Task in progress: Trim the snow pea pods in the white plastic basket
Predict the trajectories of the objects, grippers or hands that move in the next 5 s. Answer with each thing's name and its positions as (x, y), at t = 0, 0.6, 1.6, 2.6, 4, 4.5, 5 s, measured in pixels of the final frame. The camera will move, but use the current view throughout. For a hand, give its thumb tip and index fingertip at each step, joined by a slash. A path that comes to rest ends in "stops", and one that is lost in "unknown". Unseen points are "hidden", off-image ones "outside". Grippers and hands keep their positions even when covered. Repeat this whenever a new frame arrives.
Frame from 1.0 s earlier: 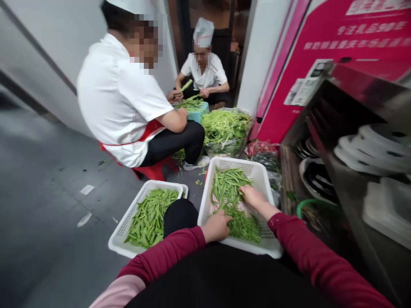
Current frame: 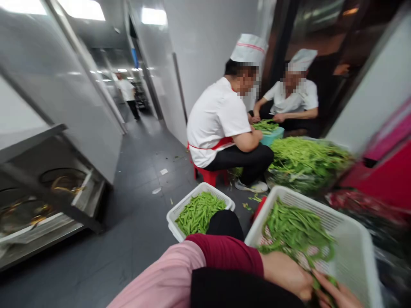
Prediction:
bunch of snow pea pods: hidden outside hidden (328, 279) hidden hidden hidden

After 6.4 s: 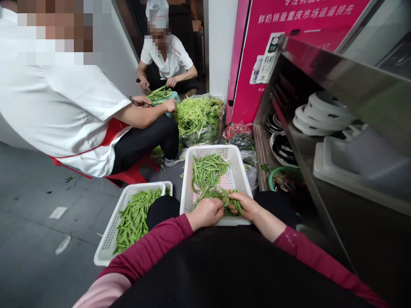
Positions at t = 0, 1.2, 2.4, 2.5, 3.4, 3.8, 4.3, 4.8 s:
bunch of snow pea pods: (234, 203) (229, 199) (232, 190) (232, 193) (243, 211) (234, 215) (232, 163) hidden
left hand: (223, 209)/(222, 213) (218, 197)/(218, 204) (219, 196)/(219, 199) (221, 198)/(222, 201) (210, 198)/(213, 187) (221, 219)/(216, 222) (210, 209)/(213, 208) (208, 203)/(210, 205)
right hand: (228, 197)/(226, 196) (222, 196)/(224, 198) (224, 182)/(227, 185) (224, 184)/(227, 188) (232, 204)/(232, 203) (228, 225)/(226, 219) (226, 165)/(225, 166) (223, 175)/(222, 176)

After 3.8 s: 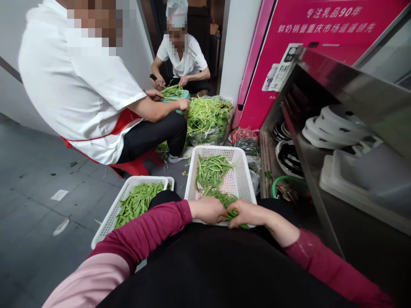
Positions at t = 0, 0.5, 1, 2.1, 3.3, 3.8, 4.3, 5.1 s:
bunch of snow pea pods: (236, 216) (237, 165) hidden (241, 208) hidden (230, 195) (243, 199) (236, 201)
left hand: (223, 218)/(218, 221) (211, 208)/(215, 208) (210, 202)/(212, 204) (213, 189)/(214, 189) (209, 209)/(213, 209) (223, 192)/(221, 196) (219, 208)/(220, 202) (217, 198)/(220, 202)
right hand: (230, 225)/(228, 220) (231, 167)/(229, 168) (227, 177)/(226, 178) (231, 199)/(233, 199) (227, 183)/(225, 181) (229, 197)/(223, 195) (236, 190)/(237, 188) (233, 186)/(232, 189)

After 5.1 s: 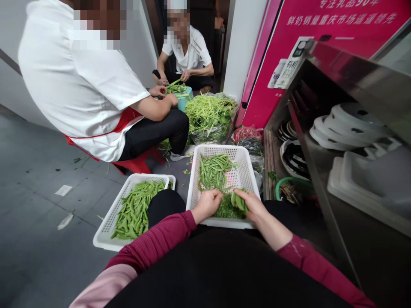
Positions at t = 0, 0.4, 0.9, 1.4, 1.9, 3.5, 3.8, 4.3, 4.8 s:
bunch of snow pea pods: (238, 202) (237, 199) (235, 195) (236, 198) (243, 203) (238, 189) (242, 198) (242, 210) (252, 215)
left hand: (219, 198)/(222, 203) (213, 207)/(218, 206) (226, 193)/(226, 196) (223, 199)/(225, 203) (232, 202)/(232, 207) (220, 200)/(220, 201) (231, 198)/(229, 200) (229, 214)/(229, 216) (214, 201)/(219, 192)
right hand: (236, 187)/(234, 190) (229, 186)/(227, 188) (235, 197)/(229, 194) (232, 202)/(229, 200) (237, 196)/(236, 195) (229, 183)/(232, 183) (235, 189)/(236, 191) (231, 202)/(231, 201) (239, 208)/(240, 209)

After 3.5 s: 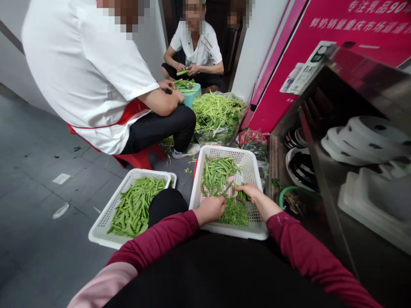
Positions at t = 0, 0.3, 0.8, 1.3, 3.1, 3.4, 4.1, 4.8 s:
bunch of snow pea pods: (243, 195) (248, 206) (248, 220) (259, 227) (157, 192) hidden hidden hidden
left hand: (224, 206)/(223, 206) (237, 205)/(234, 207) (235, 223)/(234, 225) (218, 207)/(224, 198) (218, 230)/(218, 231) unknown
right hand: (234, 188)/(237, 189) (240, 196)/(242, 198) (236, 209)/(237, 209) (246, 218)/(246, 218) (151, 185)/(149, 188) (117, 197)/(128, 194) (232, 198)/(230, 197) (234, 196)/(238, 198)

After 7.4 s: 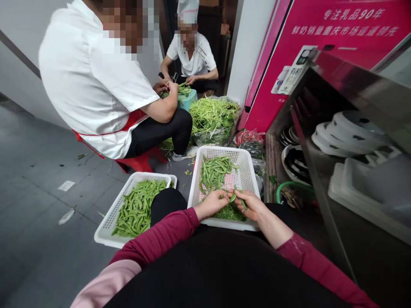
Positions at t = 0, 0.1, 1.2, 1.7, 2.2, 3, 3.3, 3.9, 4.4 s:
small bunch of snow pea pods: (236, 199) (237, 199) (239, 210) (244, 177) (236, 186) (237, 200) (242, 206) (234, 211) (274, 183)
left hand: (229, 199)/(228, 201) (229, 200)/(229, 203) (227, 216)/(228, 213) (219, 214)/(224, 214) (219, 206)/(224, 207) (227, 209)/(230, 208) (219, 193)/(221, 194) (229, 212)/(228, 214) (235, 213)/(230, 214)
right hand: (233, 191)/(231, 191) (235, 192)/(232, 191) (233, 213)/(234, 218) (237, 180)/(237, 180) (231, 192)/(236, 189) (231, 189)/(239, 193) (237, 202)/(240, 203) (235, 209)/(239, 214) (261, 182)/(260, 181)

